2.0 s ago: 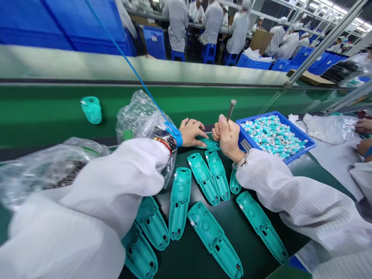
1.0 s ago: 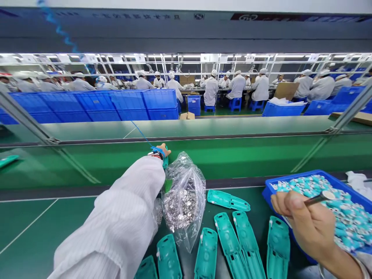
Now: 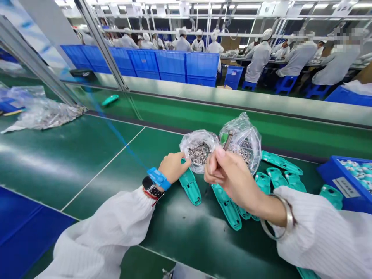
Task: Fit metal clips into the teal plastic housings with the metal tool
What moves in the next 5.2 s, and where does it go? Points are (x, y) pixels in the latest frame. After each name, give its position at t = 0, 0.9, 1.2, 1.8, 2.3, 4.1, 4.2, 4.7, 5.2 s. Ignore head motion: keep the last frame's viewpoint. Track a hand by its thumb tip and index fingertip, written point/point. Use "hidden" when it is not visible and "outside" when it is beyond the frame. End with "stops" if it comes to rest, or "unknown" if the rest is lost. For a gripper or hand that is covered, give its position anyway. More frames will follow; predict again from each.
metal rod tool: (224, 149) (212, 168) (212, 172) (200, 151) (196, 154) (197, 196) (196, 197) (246, 150) (253, 146)
teal plastic housing: (189, 184) (192, 187) (193, 187) (192, 188) (195, 194) (198, 193) stops
left hand: (189, 159)/(184, 164) (190, 161)/(187, 165) (190, 161)/(188, 164) (188, 161)/(186, 169) (197, 166)/(189, 174) (201, 166)/(190, 174) stops
right hand: (216, 148)/(212, 172) (204, 175)/(203, 188) (201, 182)/(198, 189) (199, 162)/(200, 156) (199, 163)/(197, 161) (198, 196)/(203, 202) (196, 200)/(199, 200) (244, 160)/(246, 156) (246, 156)/(248, 157)

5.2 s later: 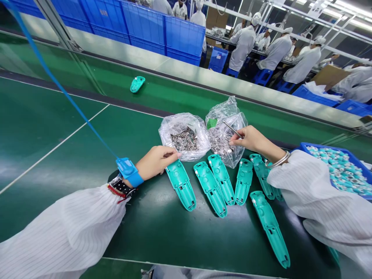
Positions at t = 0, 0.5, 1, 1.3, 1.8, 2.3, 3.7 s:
metal rod tool: (237, 134) (267, 135) outside (353, 243) (330, 234) (316, 239) outside
teal plastic housing: (180, 184) (186, 191) (300, 222) (290, 219) (295, 232) (294, 232) (293, 229)
left hand: (183, 155)/(172, 165) (199, 155)/(184, 162) (308, 190)/(289, 191) (306, 195)/(286, 196) (312, 207)/(291, 204) (311, 206)/(286, 203) (310, 206)/(288, 201)
right hand: (230, 144)/(231, 145) (249, 140)/(246, 139) (364, 226)/(342, 217) (329, 242)/(316, 238) (315, 234)/(307, 238) (312, 238)/(318, 256) outside

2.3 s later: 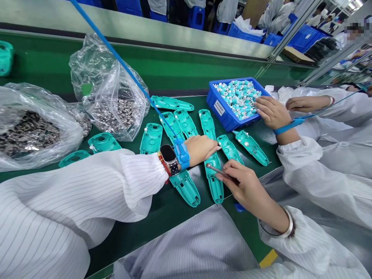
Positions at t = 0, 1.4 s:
metal rod tool: (224, 174) (283, 152)
right hand: (220, 176)/(226, 187) (313, 143)/(279, 161)

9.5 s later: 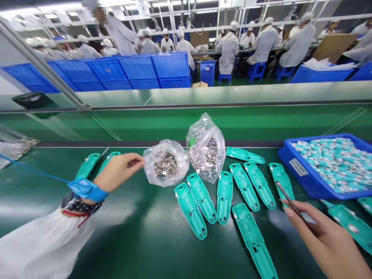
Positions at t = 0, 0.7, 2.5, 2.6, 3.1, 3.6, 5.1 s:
metal rod tool: hidden (248, 213) (168, 175) (169, 175) (184, 172) (194, 199) (191, 206)
teal plastic housing: (254, 242) (248, 216) hidden hidden hidden hidden (231, 205)
teal plastic housing: (191, 210) (191, 210) (191, 210) (191, 210) (191, 210) (196, 210) (197, 216)
left hand: (142, 162)/(141, 162) (173, 171)/(168, 170) (171, 180)/(174, 174) (170, 182)/(174, 174) (173, 185)/(175, 178) (193, 181)/(187, 176) (194, 182)/(189, 186)

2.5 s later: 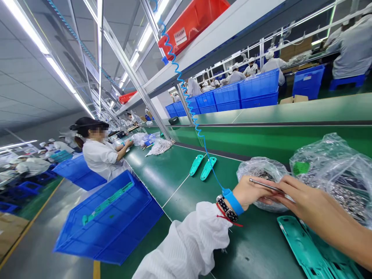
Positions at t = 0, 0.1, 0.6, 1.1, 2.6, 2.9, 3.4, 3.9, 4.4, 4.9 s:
metal rod tool: (272, 188) (273, 188) (296, 193) (314, 236) (300, 244) (300, 248) (299, 239) (299, 236) (303, 239) (301, 242)
teal plastic housing: (302, 248) (302, 248) (302, 248) (312, 255) (311, 265) stops
left hand: (279, 196)/(279, 190) (279, 196)/(280, 190) (276, 202)/(276, 196) (307, 212)/(292, 201) (307, 215)/(291, 214) stops
right hand: (276, 197)/(276, 194) (277, 195)/(278, 195) (285, 203)/(300, 213) (304, 242)/(334, 264) (305, 258)/(310, 263) (305, 266)/(315, 267) (309, 255)/(314, 263) (308, 252)/(310, 260) (307, 253)/(308, 260) (307, 254)/(315, 264)

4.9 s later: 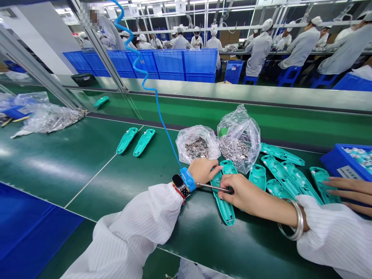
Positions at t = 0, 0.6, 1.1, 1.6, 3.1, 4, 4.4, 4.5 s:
metal rod tool: (217, 188) (241, 143) (242, 148) (246, 140) (224, 187) (244, 160) stops
right hand: (220, 195)/(223, 198) (241, 153)/(243, 151) (239, 157)/(239, 154) (245, 151)/(243, 150) (224, 193)/(230, 196) (244, 150)/(239, 155) (241, 154)/(237, 155) (239, 155)/(235, 154)

